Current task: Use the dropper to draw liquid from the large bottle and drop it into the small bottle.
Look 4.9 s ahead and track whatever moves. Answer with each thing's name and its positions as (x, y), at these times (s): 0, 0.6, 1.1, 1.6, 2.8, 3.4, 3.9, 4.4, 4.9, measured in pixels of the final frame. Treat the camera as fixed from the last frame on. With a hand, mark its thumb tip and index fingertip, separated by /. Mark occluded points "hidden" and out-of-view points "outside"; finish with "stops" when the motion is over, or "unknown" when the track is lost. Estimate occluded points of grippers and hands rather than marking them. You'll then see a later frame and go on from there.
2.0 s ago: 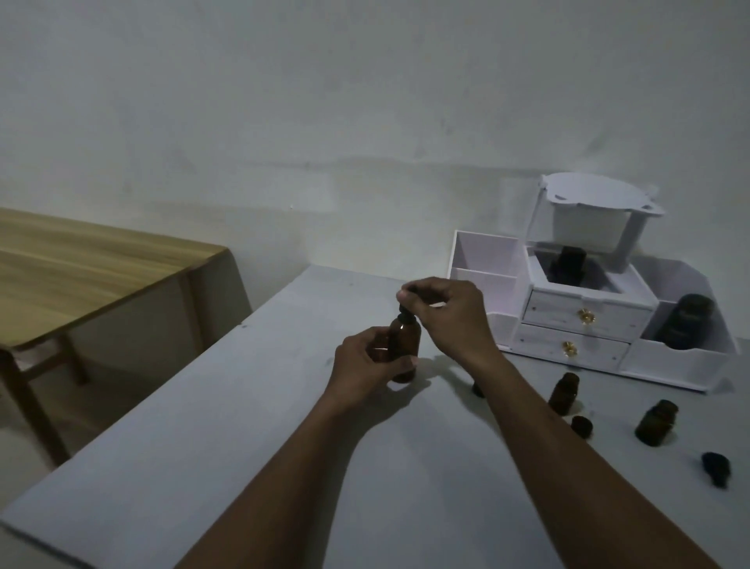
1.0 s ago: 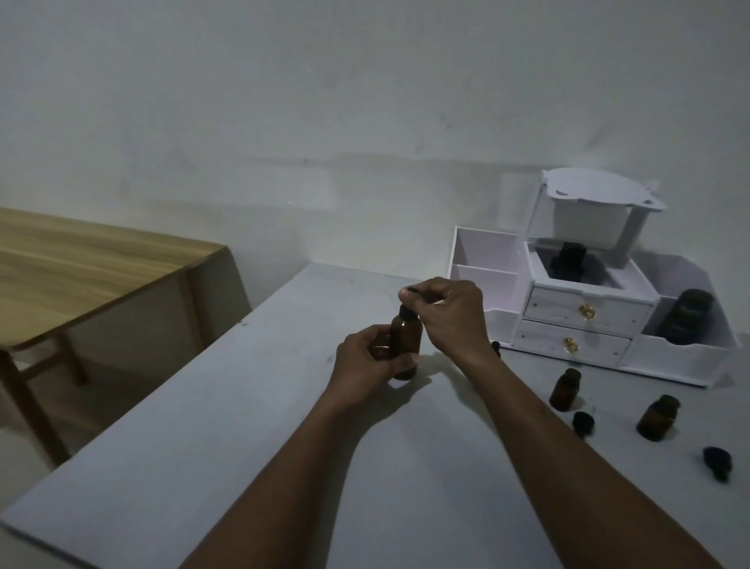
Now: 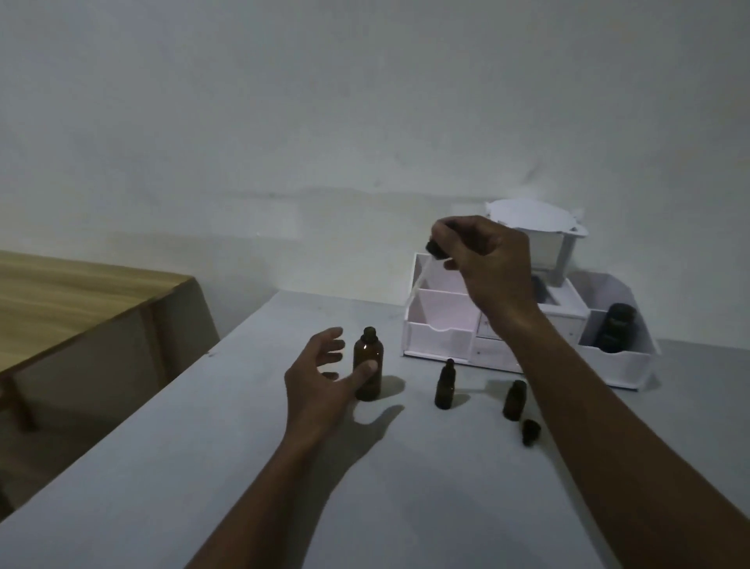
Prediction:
large glass dropper with black cap: (436, 249) (555, 303) (552, 324) (548, 330) (512, 296) (403, 278) (370, 311) (369, 333) (370, 334)
left hand: (375, 365)/(343, 330) (532, 414)/(506, 380) (549, 411)/(525, 382) (525, 389)/(512, 371) (446, 426)/(442, 408) (365, 377)/(350, 346) (375, 383)/(362, 354) (375, 388)/(364, 364) (377, 387)/(364, 363)
right hand: (439, 228)/(438, 222) (553, 287)/(556, 276) (549, 306)/(548, 301) (543, 309)/(544, 307) (511, 274)/(514, 267) (403, 259)/(407, 254) (367, 295)/(366, 289) (364, 318)/(363, 313) (366, 316)/(364, 316)

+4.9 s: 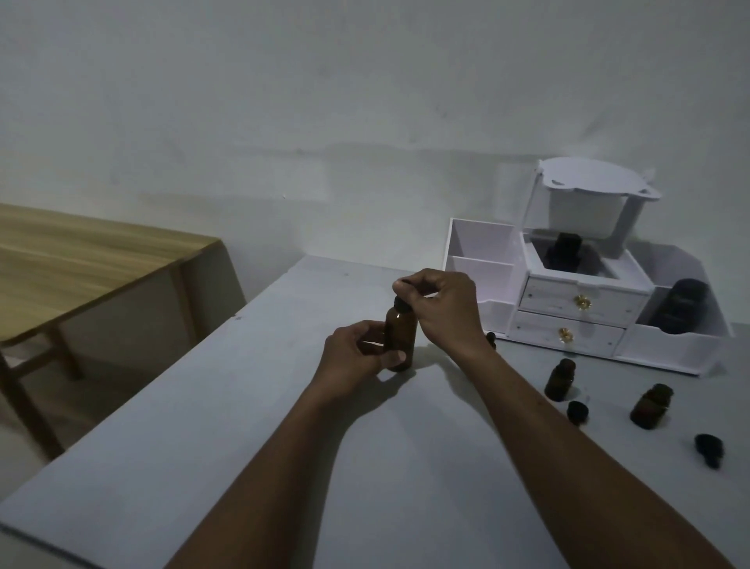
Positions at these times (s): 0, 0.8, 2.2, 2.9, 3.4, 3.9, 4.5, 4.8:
large glass dropper with black cap: (403, 303) (424, 248) (605, 300) (600, 307) (605, 299) (580, 268) (457, 245) (443, 248)
left hand: (409, 358)/(395, 333) (414, 357)/(388, 321) (589, 381)/(582, 365) (579, 370)/(562, 351) (573, 386)/(556, 359) (486, 400)/(481, 382) (408, 356)/(394, 318) (409, 355)/(398, 320)
right hand: (399, 282)/(398, 283) (425, 224)/(425, 223) (608, 276)/(603, 273) (601, 286)/(598, 285) (605, 275)/(603, 272) (586, 244)/(590, 233) (463, 227)/(465, 218) (447, 229)/(450, 219)

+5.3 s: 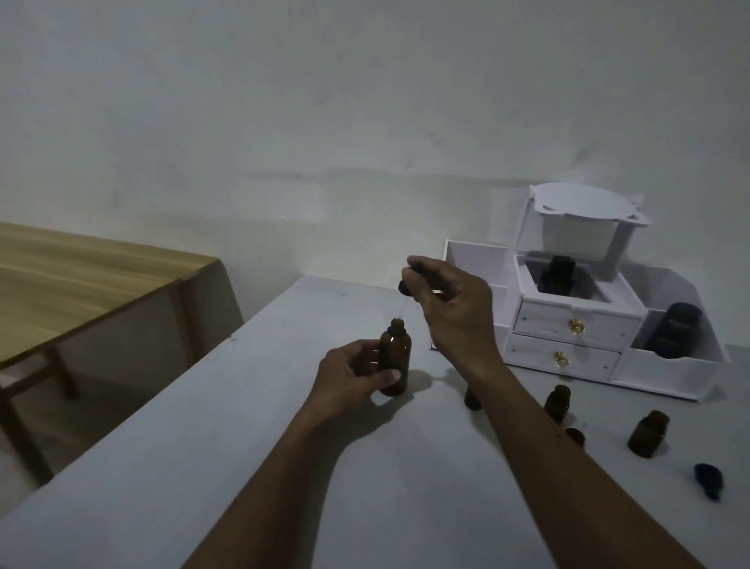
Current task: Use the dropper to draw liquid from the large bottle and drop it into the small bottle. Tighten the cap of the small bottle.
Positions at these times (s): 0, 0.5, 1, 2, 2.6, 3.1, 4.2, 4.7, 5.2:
large glass dropper with black cap: (407, 287) (397, 327) stops
small black dropper cap: (575, 436) (575, 436) (584, 411) (603, 360) (566, 382) (566, 387) stops
left hand: (401, 372)/(389, 343) (408, 377)/(391, 348) (380, 364)/(369, 342) (577, 421)/(543, 376) (578, 417)/(571, 390) (581, 412)/(575, 389) (577, 417)/(580, 396) stops
right hand: (408, 272)/(412, 257) (395, 309)/(395, 301) (456, 328)/(458, 308) (609, 353)/(611, 337) (569, 376)/(573, 354) (563, 387)/(571, 354) (565, 381)/(577, 356) (569, 386)/(573, 361) (563, 387)/(570, 370)

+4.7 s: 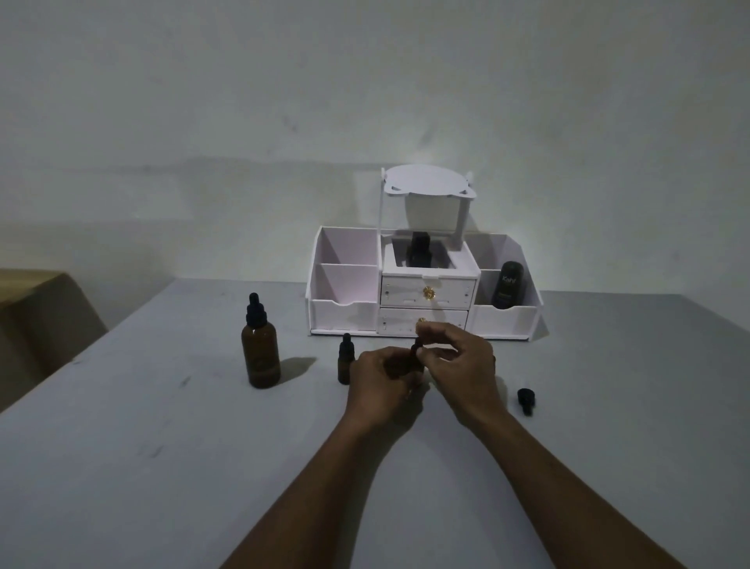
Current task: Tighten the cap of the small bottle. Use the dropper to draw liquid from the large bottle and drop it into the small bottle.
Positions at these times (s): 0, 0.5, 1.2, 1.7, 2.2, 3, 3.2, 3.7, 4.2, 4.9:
large glass dropper with black cap: (255, 314) (255, 314) (255, 314) (255, 314) (254, 317) (250, 302) (255, 254) (428, 235) (526, 295) (513, 310)
left hand: (428, 374)/(426, 351) (427, 372)/(428, 353) (411, 400)/(399, 370) (241, 371)/(228, 355) (268, 370)/(254, 338) (265, 370)/(253, 340) (263, 357)/(230, 310) (410, 378)/(407, 360) (502, 381)/(464, 342) (499, 380)/(489, 362)
right hand: (418, 346)/(420, 324) (414, 348)/(419, 332) (411, 337)/(424, 311) (282, 311)/(290, 285) (250, 300)/(254, 290) (245, 285)/(249, 281) (251, 234)/(256, 233) (430, 214)/(430, 205) (528, 276)/(529, 270) (514, 289)/(516, 287)

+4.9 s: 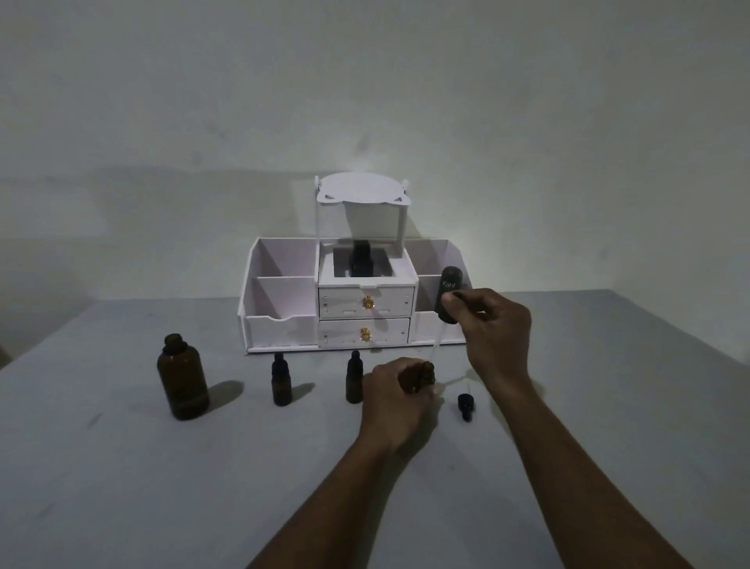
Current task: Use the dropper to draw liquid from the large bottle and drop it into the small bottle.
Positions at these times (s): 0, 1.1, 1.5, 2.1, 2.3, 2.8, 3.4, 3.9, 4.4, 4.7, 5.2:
large glass dropper with black cap: (449, 314) (339, 299) (205, 277) (162, 299) (161, 323) (170, 342) (162, 325) (272, 232) (446, 294) (454, 309) (450, 312)
left hand: (440, 385)/(431, 367) (280, 419)/(277, 401) (182, 395)/(154, 370) (202, 385)/(179, 360) (201, 385)/(182, 363) (203, 385)/(184, 362) (203, 386)/(181, 365) (179, 390)/(158, 379) (421, 419)/(399, 392) (427, 393)/(399, 363) (438, 387)/(416, 361)
right hand: (449, 294)/(451, 291) (343, 284)/(344, 272) (211, 260)/(215, 250) (159, 278)/(165, 268) (155, 305)/(161, 295) (161, 320)/(162, 320) (155, 306)/(160, 302) (276, 206)/(278, 206) (443, 269)/(444, 268) (454, 286)/(455, 284) (451, 289)/(452, 290)

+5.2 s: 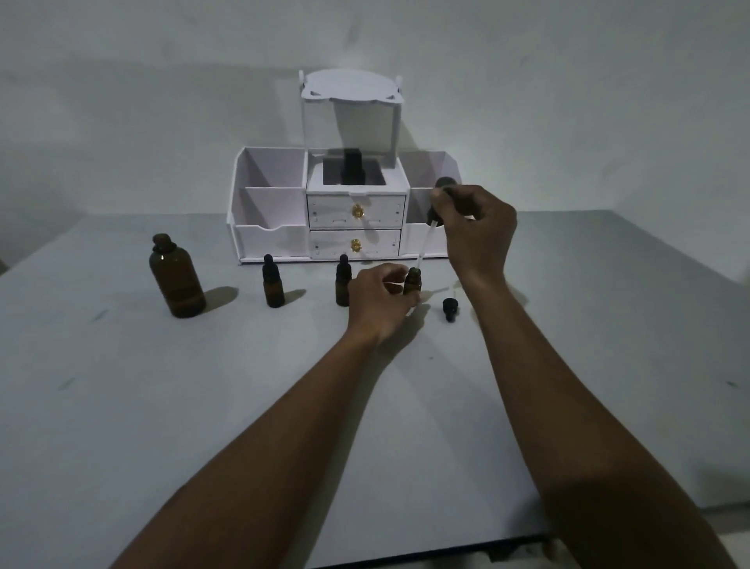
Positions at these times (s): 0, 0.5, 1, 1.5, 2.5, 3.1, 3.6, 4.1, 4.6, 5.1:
large glass dropper with black cap: (437, 215) (434, 217) (441, 198) (283, 160) (151, 178) (155, 243) (157, 243) (152, 244) (153, 124) (374, 139)
left hand: (425, 292)/(405, 269) (420, 293)/(406, 272) (421, 296)/(402, 269) (274, 323)/(264, 309) (197, 289)/(164, 263) (193, 290)/(166, 269) (191, 290)/(166, 270) (189, 288)/(164, 268) (186, 277)/(147, 248) (346, 285)/(339, 267)
right hand: (439, 190)/(441, 192) (435, 192)/(437, 199) (445, 172)/(448, 174) (279, 128)/(285, 128) (139, 150)/(145, 149) (136, 219)/(143, 220) (142, 218)/(146, 224) (135, 216)/(139, 217) (127, 86)/(149, 98) (368, 110)/(372, 110)

